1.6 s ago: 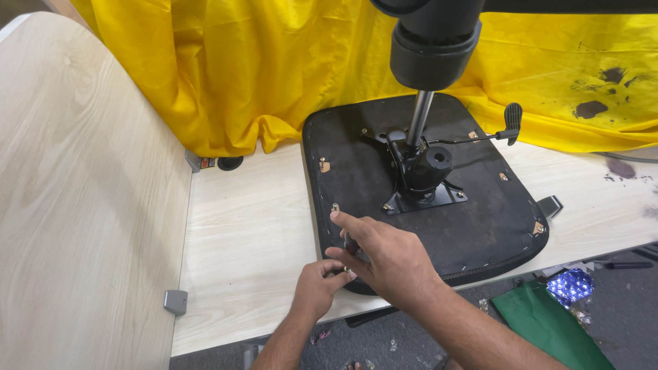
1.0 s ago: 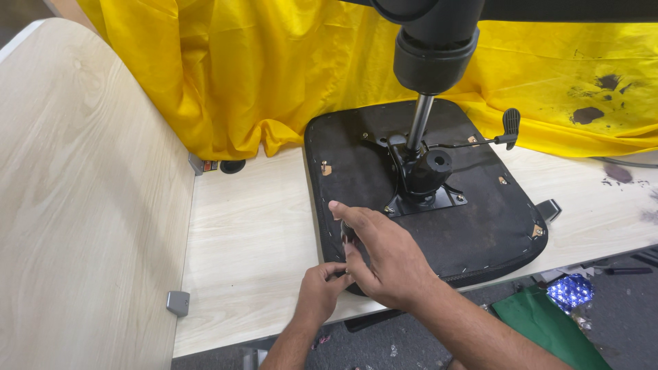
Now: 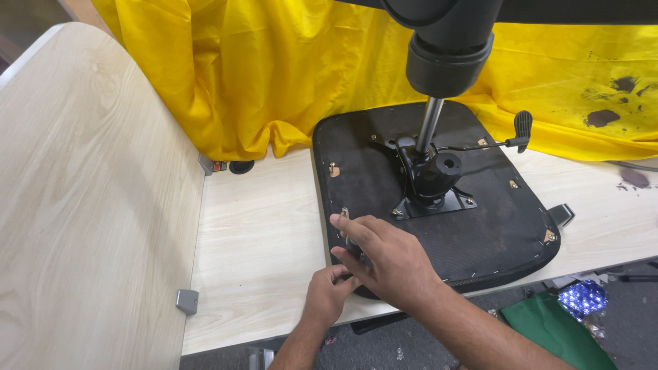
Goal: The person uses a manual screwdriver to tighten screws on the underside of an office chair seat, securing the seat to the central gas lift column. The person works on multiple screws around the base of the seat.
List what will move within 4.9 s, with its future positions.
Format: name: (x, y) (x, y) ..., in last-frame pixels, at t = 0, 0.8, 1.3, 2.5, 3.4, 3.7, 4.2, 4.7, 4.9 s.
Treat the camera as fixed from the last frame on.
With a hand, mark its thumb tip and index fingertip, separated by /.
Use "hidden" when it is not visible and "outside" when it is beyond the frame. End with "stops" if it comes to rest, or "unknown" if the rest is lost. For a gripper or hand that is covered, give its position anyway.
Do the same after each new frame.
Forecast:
right hand: (340, 256)/(337, 215) (340, 256)/(340, 218) (350, 252)/(338, 212) (344, 251)/(343, 208) (354, 253)/(351, 215) (347, 253)/(349, 215) (353, 249)/(348, 212) stops

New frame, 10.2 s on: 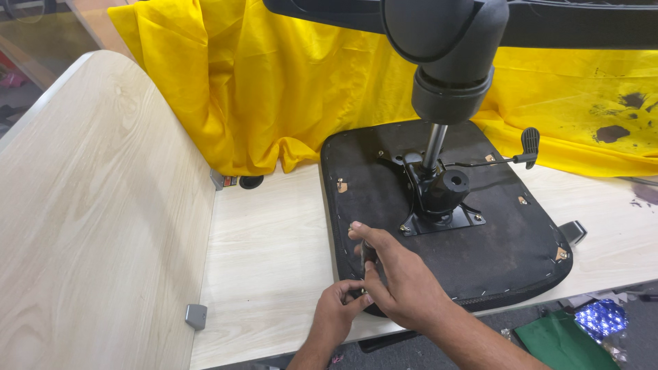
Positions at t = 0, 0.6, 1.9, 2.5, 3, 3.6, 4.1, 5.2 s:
right hand: (363, 264)/(359, 222) (358, 272)/(356, 229) (368, 269)/(359, 225) (355, 269)/(345, 226) (360, 264)/(350, 227) (353, 268)/(346, 231) (363, 262)/(353, 223) (366, 259)/(359, 219)

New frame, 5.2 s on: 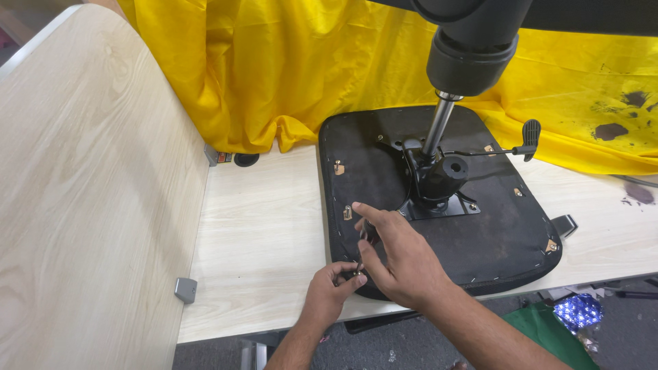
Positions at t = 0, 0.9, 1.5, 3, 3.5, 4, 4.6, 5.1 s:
dark-handled screwdriver with silver cap: (370, 234) (360, 238) (353, 236) (363, 231) (364, 229) (355, 239) (364, 223) (359, 235)
right hand: (362, 245)/(357, 204) (351, 252)/(351, 208) (351, 252)/(345, 212) (353, 246)/(357, 211) (348, 236)/(366, 206) (347, 251)/(356, 214) (359, 233)/(360, 195) (350, 247)/(357, 214)

